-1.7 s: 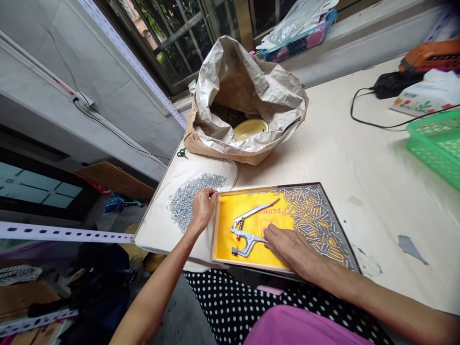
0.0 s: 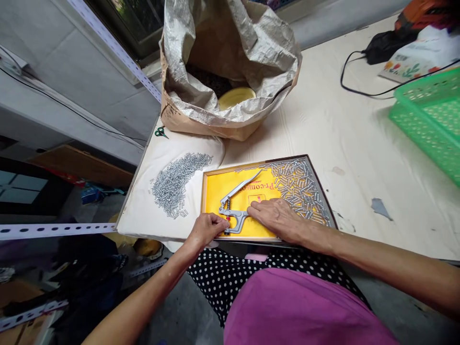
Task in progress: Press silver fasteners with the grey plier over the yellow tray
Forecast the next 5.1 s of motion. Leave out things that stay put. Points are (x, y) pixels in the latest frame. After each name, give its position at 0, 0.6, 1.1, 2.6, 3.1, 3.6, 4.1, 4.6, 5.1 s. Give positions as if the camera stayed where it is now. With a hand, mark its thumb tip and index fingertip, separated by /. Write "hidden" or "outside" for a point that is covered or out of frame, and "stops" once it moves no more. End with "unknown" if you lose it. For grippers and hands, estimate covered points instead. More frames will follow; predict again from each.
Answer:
left hand: (231, 223)/(226, 228) (236, 227)/(225, 233) (233, 226)/(223, 234) (251, 228)/(251, 220) (221, 220)/(221, 226) (183, 183)/(185, 185) (181, 184)/(187, 187) (215, 216)/(219, 219) (216, 224)/(222, 225)
right hand: (258, 216)/(255, 220) (254, 219)/(246, 190) (259, 213)/(247, 194) (250, 186)/(252, 185) (252, 219)/(252, 221) (252, 218)/(253, 221) (251, 218)/(253, 220) (252, 218)/(254, 221) (254, 210)/(256, 215)

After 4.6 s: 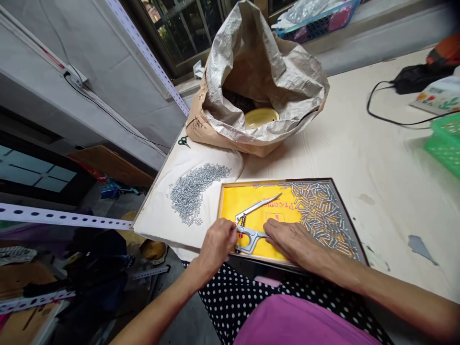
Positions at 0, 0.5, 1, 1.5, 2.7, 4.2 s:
grey metal plier: (252, 232) (253, 227) (253, 228) (252, 226) (253, 228) (263, 220)
left hand: (231, 228)/(234, 231) (231, 236)/(236, 239) (245, 236)/(241, 240) (246, 237)/(242, 242) (250, 240)/(237, 247) (266, 231)/(265, 210)
right hand: (269, 236)/(270, 239) (271, 227)/(273, 233) (273, 228)/(270, 233) (273, 228)/(271, 232) (273, 232)/(268, 234) (275, 230)/(271, 212)

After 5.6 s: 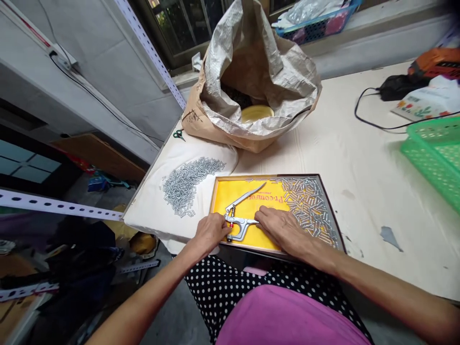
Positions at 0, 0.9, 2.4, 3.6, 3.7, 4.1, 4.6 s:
left hand: (225, 229)/(222, 234) (194, 189)/(194, 193) (236, 226)/(228, 231) (237, 233)/(226, 238) stops
right hand: (258, 225)/(261, 227) (258, 221)/(259, 222) (258, 221)/(258, 223) (261, 225)/(258, 228) (261, 226)/(258, 228) (262, 227)/(258, 228) (259, 227)/(252, 196)

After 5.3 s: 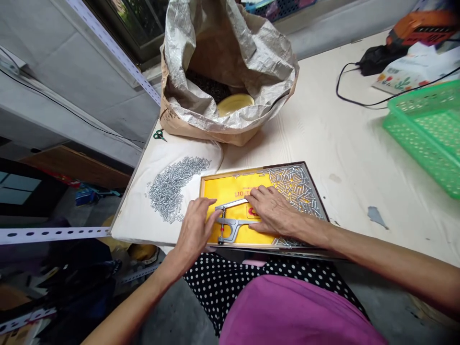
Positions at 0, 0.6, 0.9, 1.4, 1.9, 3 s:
grey metal plier: (234, 219) (242, 217) (242, 211) (235, 204) (229, 209) (236, 198)
left hand: (221, 209)/(219, 200) (245, 229)/(244, 200) (243, 217)/(244, 202) (245, 217)/(247, 208) (241, 226)/(242, 219) (182, 215)/(181, 218)
right hand: (250, 224)/(248, 205) (250, 222)/(247, 204) (251, 212)/(248, 203) (249, 213)/(249, 198) (245, 199)/(247, 198) (250, 203)/(252, 204)

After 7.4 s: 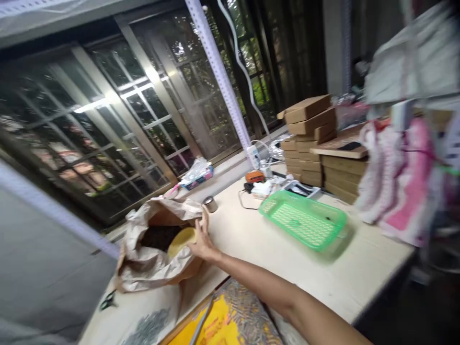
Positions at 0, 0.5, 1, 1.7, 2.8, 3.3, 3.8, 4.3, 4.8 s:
grey metal plier: (201, 330) (201, 330) (201, 330) outside outside outside outside outside hidden

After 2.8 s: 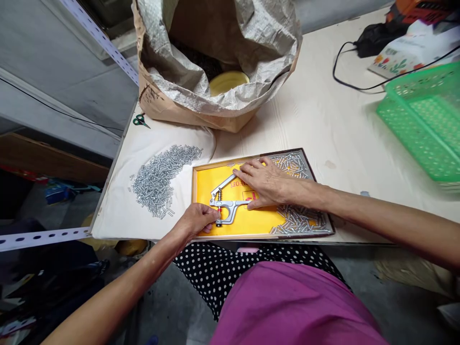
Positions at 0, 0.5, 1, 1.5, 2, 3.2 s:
grey metal plier: (230, 202) (233, 200) (241, 198) (229, 203) hidden (210, 193)
left hand: (228, 214)/(218, 220) (234, 210)/(231, 194) (245, 206)/(242, 202) (219, 213)/(213, 224) (248, 201)/(247, 200) (200, 183)/(194, 184)
right hand: (247, 207)/(235, 174) (247, 204)/(245, 191) (252, 199)/(252, 203) (243, 210)/(244, 203) unknown

